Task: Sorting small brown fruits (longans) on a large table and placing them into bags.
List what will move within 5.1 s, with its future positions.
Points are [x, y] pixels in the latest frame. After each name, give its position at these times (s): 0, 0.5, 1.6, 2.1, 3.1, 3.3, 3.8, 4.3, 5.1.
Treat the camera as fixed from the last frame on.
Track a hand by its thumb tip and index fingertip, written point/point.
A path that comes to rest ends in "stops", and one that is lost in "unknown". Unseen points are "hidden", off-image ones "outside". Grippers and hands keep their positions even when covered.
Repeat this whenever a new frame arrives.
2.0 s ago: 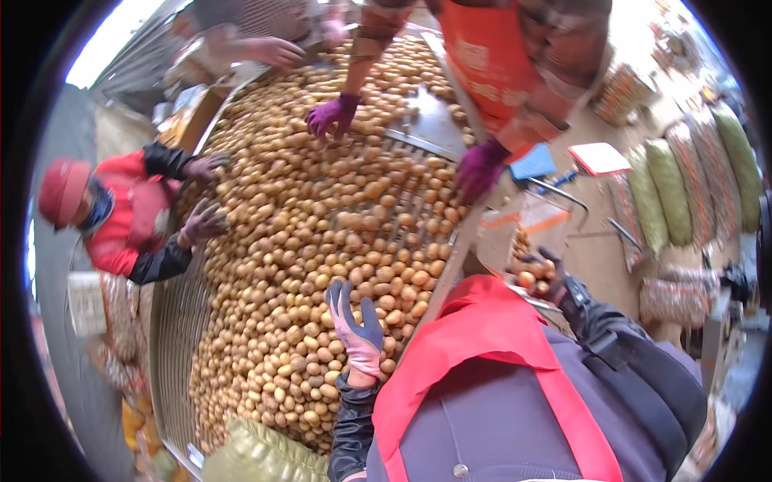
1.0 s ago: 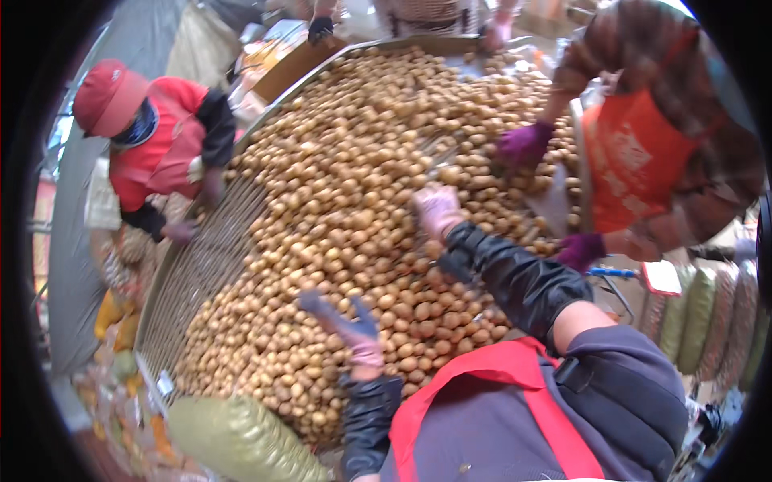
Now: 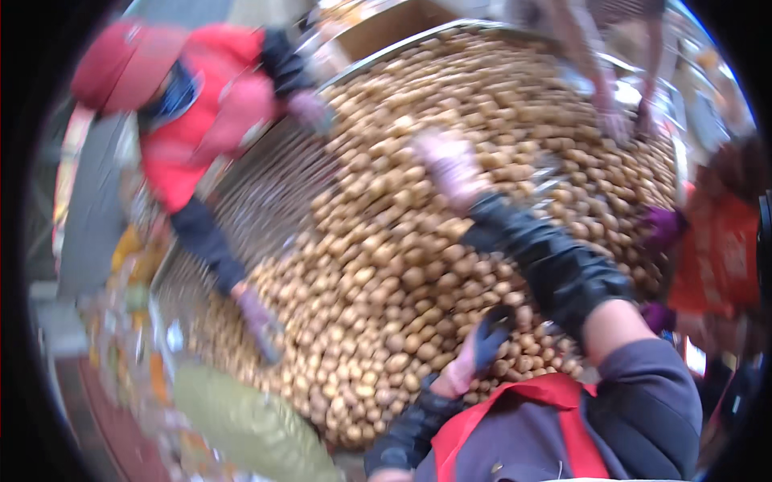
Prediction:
left hand: [507, 330]/[509, 314] [465, 300]/[472, 277] [414, 312]/[404, 298] [352, 273]/[342, 259] [498, 295]/[489, 265] [537, 394]/[545, 363] [396, 403]/[366, 391] [412, 405]/[383, 395] [340, 413]/[317, 401]
right hand: [421, 172]/[404, 156] [471, 176]/[465, 163] [433, 146]/[435, 116] [408, 283]/[394, 251] [558, 317]/[533, 302] [567, 360]/[546, 363] [610, 385]/[606, 385] [614, 340]/[620, 324] [360, 428]/[341, 426]

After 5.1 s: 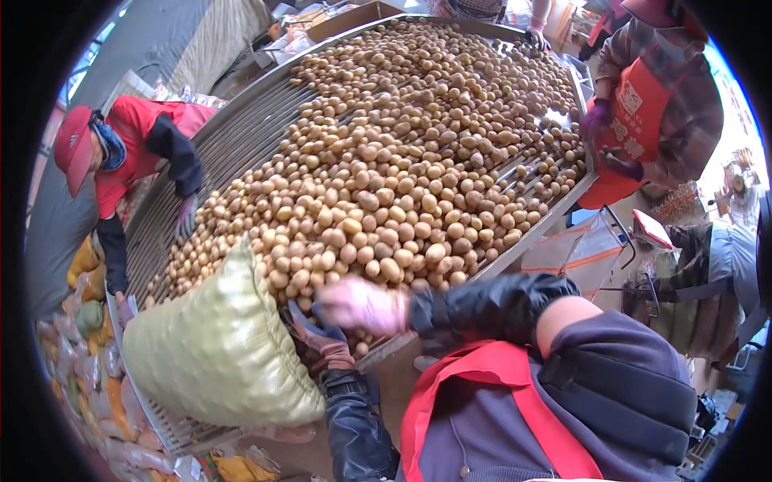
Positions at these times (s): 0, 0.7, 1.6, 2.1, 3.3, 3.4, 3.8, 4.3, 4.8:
heap of small brown fruits: [344, 259] [439, 140] [467, 84] hidden hidden hidden hidden hidden hidden
left hand: [317, 304]/[289, 298] [413, 140]/[391, 128] [455, 114]/[454, 96] [451, 177]/[447, 160] [401, 202]/[380, 180] [401, 204]/[380, 180] [402, 211]/[379, 184] stops
right hand: [344, 313]/[322, 306] [430, 198]/[416, 186] [484, 104]/[477, 95] [509, 150]/[506, 131] [488, 126]/[487, 109] [472, 115]/[470, 99] [474, 121]/[478, 103] [435, 92]/[445, 71] [413, 78]/[414, 60]

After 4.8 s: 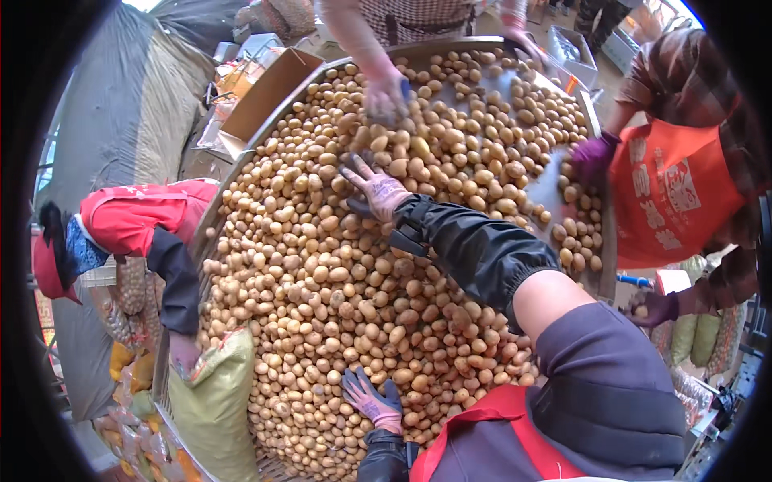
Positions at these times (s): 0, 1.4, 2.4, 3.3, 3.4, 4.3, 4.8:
handful of small brown fruits: hidden hidden [453, 371] [455, 363] [461, 363] [461, 385] [464, 383]
left hand: [390, 378]/[356, 365] [407, 365]/[394, 343] [448, 344]/[469, 354] [447, 339]/[468, 337] [453, 343]/[471, 337] [452, 374]/[467, 360] [439, 367]/[462, 360]
right hand: [352, 202]/[345, 169] [409, 257]/[394, 246] [430, 212]/[419, 195] [394, 133]/[391, 129] [397, 133]/[393, 128] [399, 221]/[369, 200] [386, 217]/[371, 207]

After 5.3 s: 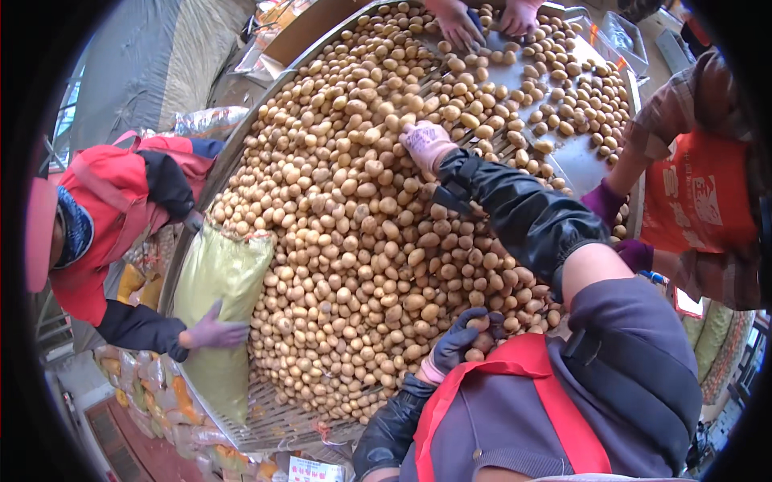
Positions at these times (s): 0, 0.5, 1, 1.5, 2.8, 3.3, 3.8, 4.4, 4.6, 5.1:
handful of small brown fruits: [480, 337] [477, 350] [466, 348] [457, 349] [450, 363] [468, 361] [466, 352] [469, 340] [466, 340] [432, 356]
left hand: [468, 336]/[481, 313] [461, 336]/[491, 319] [441, 320]/[479, 316] [422, 327]/[462, 321] [438, 347]/[463, 335] [449, 355]/[469, 342] [444, 338]/[465, 324] [440, 327]/[464, 312] [438, 330]/[460, 313] [422, 335]/[445, 319]
right hand: [411, 153]/[404, 144] [366, 275]/[356, 259] [381, 217]/[360, 208] [395, 282]/[385, 280] [384, 280]/[369, 278] [306, 198]/[298, 158] [413, 137]/[418, 117] [494, 193]/[480, 162] [418, 184]/[396, 163] [368, 155]/[362, 131]

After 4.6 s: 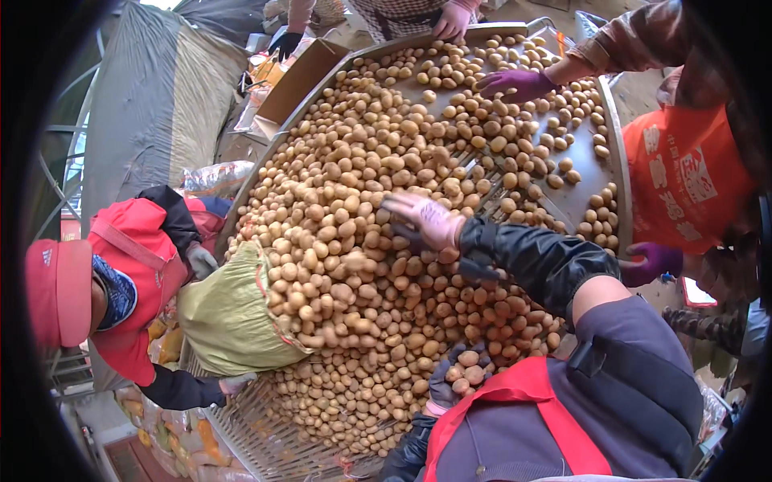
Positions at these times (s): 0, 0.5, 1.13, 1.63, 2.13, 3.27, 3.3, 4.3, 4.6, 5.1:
handful of small brown fruits: [466, 372] [436, 390] [460, 377] [425, 369] [428, 363] [628, 350] [628, 350] hidden hidden hidden
left hand: [441, 364]/[462, 346] [427, 369]/[449, 353] [432, 361]/[452, 348] [416, 354]/[434, 338] [412, 353]/[432, 339] [583, 349]/[598, 325] [571, 348]/[588, 324] [446, 330]/[434, 309] [354, 268]/[326, 253] [435, 348]/[422, 326]
right hand: [409, 229]/[385, 211] [360, 205]/[352, 183] [465, 221]/[455, 200] [411, 113]/[406, 105] [441, 159]/[439, 158] [607, 385]/[611, 379] [605, 386]/[610, 379] [413, 276]/[380, 260] [400, 222]/[385, 210] [462, 260]/[443, 241]

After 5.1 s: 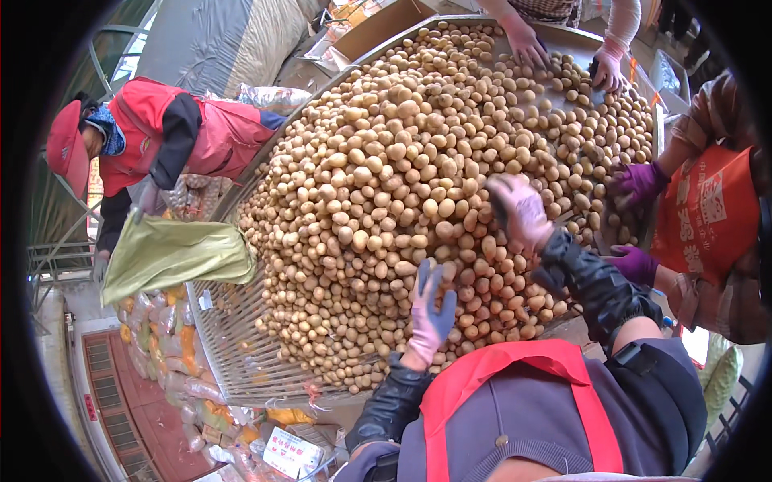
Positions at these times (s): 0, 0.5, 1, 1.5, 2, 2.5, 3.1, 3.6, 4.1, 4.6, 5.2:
handful of small brown fruits: hidden [425, 338] [447, 352] [444, 346] [423, 345] [441, 327] [454, 268] [474, 270] [484, 300] hidden hidden
left hand: [444, 289]/[439, 263] [425, 330]/[425, 296] [439, 346]/[452, 339] [423, 332]/[451, 321] [412, 330]/[426, 324] [428, 313]/[442, 302] [437, 254]/[452, 243] [449, 244]/[489, 241] [477, 284]/[497, 282] unknown
right hand: [493, 214]/[482, 191] [415, 218]/[401, 210] [467, 290]/[456, 276] [425, 290]/[418, 274] [430, 297]/[411, 274] [501, 187]/[507, 160] [462, 141]/[454, 133] [465, 203]/[453, 191] [458, 149]/[455, 139] [345, 116]/[345, 88] [472, 123]/[490, 104]

